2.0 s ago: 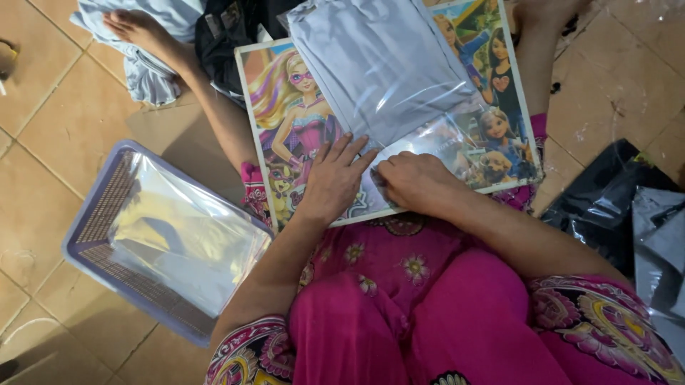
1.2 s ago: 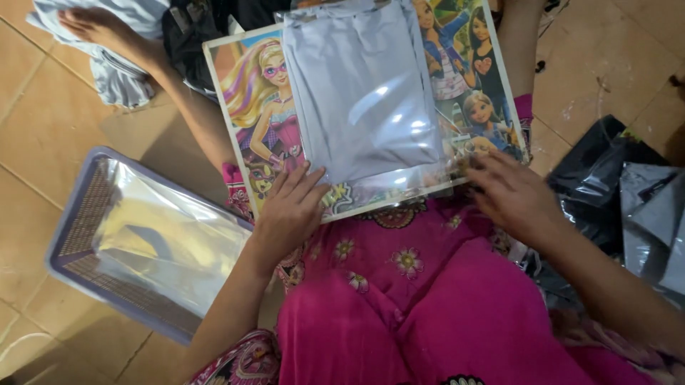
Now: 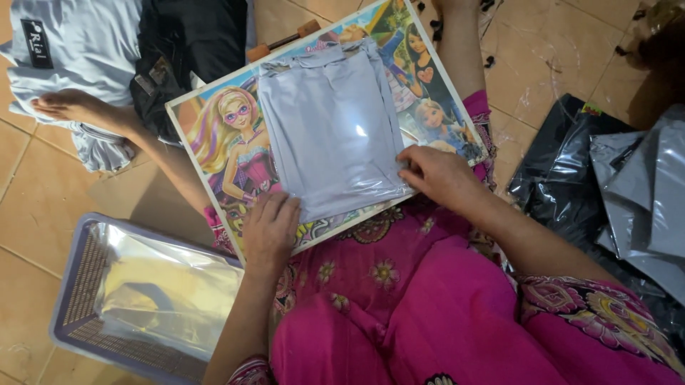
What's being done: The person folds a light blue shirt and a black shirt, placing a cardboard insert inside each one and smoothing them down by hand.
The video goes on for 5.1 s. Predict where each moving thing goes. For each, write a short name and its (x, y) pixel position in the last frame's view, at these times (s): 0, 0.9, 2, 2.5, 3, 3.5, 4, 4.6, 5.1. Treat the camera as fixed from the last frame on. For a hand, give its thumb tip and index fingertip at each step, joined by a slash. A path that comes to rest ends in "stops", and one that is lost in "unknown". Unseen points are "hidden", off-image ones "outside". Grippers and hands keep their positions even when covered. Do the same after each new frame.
light blue shirt in clear plastic bag: (332, 130) hidden hidden hidden (565, 68) stops
Barbie-print lap desk: (326, 128) (326, 128) (326, 128) (339, 126) (328, 118) (325, 112) (321, 117) (330, 121) (256, 196)
black shirts: (187, 53) (187, 53) (187, 53) (187, 53) (187, 53) (132, 96) (121, 82) outside outside
left hand: (299, 207)/(297, 199) (205, 290)/(195, 279) (264, 350)/(237, 340) (219, 292)/(213, 281) (220, 149)/(218, 143) (213, 121)/(229, 131) (215, 125)/(226, 129) (79, 162)/(79, 150) (22, 123)/(12, 95)

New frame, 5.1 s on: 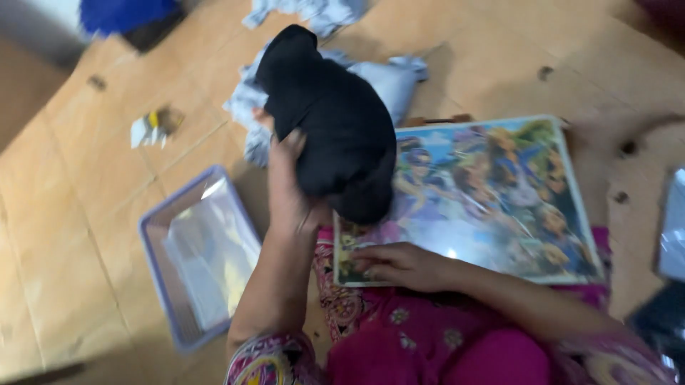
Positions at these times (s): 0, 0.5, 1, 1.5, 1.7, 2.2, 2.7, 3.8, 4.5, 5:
Barbie-print lap desk: (466, 203) (490, 130) stops
black shirts: (332, 128) (499, 220) (455, 186) (450, 191) (446, 199) (500, 187) (464, 208) (456, 209) (462, 211) (465, 211)
left hand: (298, 124)/(293, 108) (366, 175)/(364, 137) (376, 184)/(399, 178) (407, 225)/(409, 213) (408, 212)/(423, 214) (353, 200)/(364, 195) (352, 235)/(353, 227) (367, 245)/(365, 219) (365, 240)/(363, 215) (365, 239)/(363, 213)
right hand: (370, 269)/(350, 254) (407, 225)/(391, 204) (430, 204)/(418, 165) (405, 288)/(421, 217) (421, 246)/(425, 232) (662, 203)/(663, 184) (629, 293)/(649, 282) (444, 215)/(424, 207) (429, 212)/(431, 178) (492, 146)/(490, 138)

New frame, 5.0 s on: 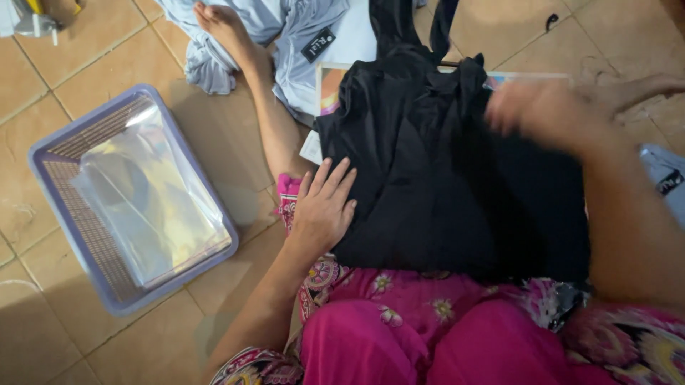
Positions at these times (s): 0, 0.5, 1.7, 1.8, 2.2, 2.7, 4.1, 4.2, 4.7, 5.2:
cardboard insert: (227, 150) (227, 150) (227, 150) (227, 150) (227, 150) (230, 153) (201, 158) (175, 166) (337, 140) (444, 186)
purple basket of plastic bags: (134, 199) (134, 199) (143, 204) (149, 205) (137, 199) (134, 198) (110, 208) stops
left hand: (353, 200)/(355, 170) (353, 191)/(358, 160) (241, 232)/(242, 217) (237, 244)/(233, 228) (266, 199)/(256, 179) (255, 203)/(226, 193) (218, 220)/(220, 212) (201, 227)/(205, 221) (275, 229)/(277, 218) (351, 201)/(354, 184)
right hand: (520, 104)/(518, 94) (402, 153)/(439, 109) (383, 219)/(379, 179) (380, 217)/(374, 179) (369, 229)/(356, 197) (369, 228)/(358, 198) (365, 227)/(356, 198) (368, 226)/(358, 195) (485, 193)/(446, 151) (508, 188)/(509, 167)

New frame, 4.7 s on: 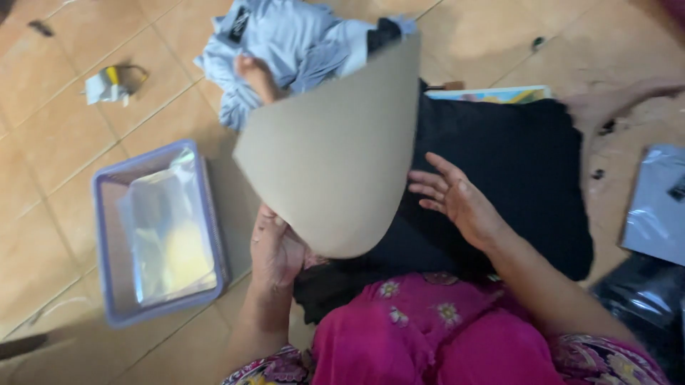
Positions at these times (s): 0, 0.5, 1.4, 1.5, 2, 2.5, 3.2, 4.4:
black shirts: (471, 187) (471, 187) (452, 232) (453, 234) (455, 237) (467, 238) (462, 198) (469, 189)
cardboard insert: (334, 150) (438, 191) (435, 166) (438, 167) (438, 163) (439, 174) (432, 188) (432, 188)
left hand: (281, 218)/(283, 210) (351, 203)/(353, 188) (311, 199)/(309, 201) (313, 200)/(310, 198) (319, 200)/(313, 201) (359, 211)/(357, 201) (365, 215)/(360, 204) (366, 86)/(363, 83)
right hand: (461, 183)/(431, 155) (499, 188)/(499, 169) (488, 153)/(492, 136) (491, 151)/(495, 134) (492, 147)/(496, 130) (483, 164)/(489, 145) (355, 191)/(347, 156) (367, 188)/(363, 157)

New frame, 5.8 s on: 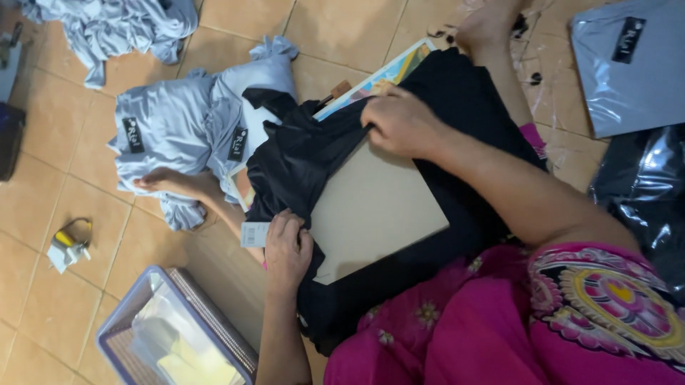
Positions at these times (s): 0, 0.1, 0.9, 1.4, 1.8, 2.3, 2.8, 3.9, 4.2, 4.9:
black shirts: (396, 182) (395, 184) (403, 181) (378, 190) (371, 189) (372, 199) (390, 192) (400, 184) (393, 183) (391, 185)
left hand: (302, 228)/(303, 226) (302, 228)/(303, 225) (301, 228)/(305, 225) (300, 230)/(299, 225) (301, 229)/(300, 223) (294, 234)/(297, 229) (295, 227)/(296, 223) (294, 211)/(292, 207) (292, 212)/(291, 210) (287, 203)/(284, 200)
right hand: (368, 135)/(367, 124) (374, 132)/(372, 119) (526, 119)/(522, 114) (313, 161)/(315, 152) (272, 150)/(276, 143) (308, 91)/(304, 63) (542, 108)/(554, 77) (507, 115)/(509, 120) (517, 103)/(518, 105) (514, 71)/(515, 67)

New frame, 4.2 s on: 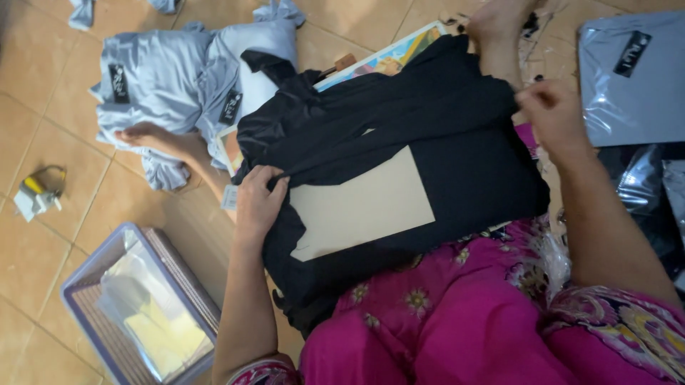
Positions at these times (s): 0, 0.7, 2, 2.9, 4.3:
black shirts: (391, 160) (388, 163) (347, 182) (382, 165) (390, 168)
left hand: (284, 178)/(284, 177) (280, 169)/(277, 165) (277, 282)/(282, 283) (299, 317)/(313, 292) (270, 238)/(296, 216)
right hand: (524, 94)/(524, 97) (526, 62)/(527, 58) (300, 250)/(286, 239) (308, 260)/(290, 238) (530, 142)/(523, 133)

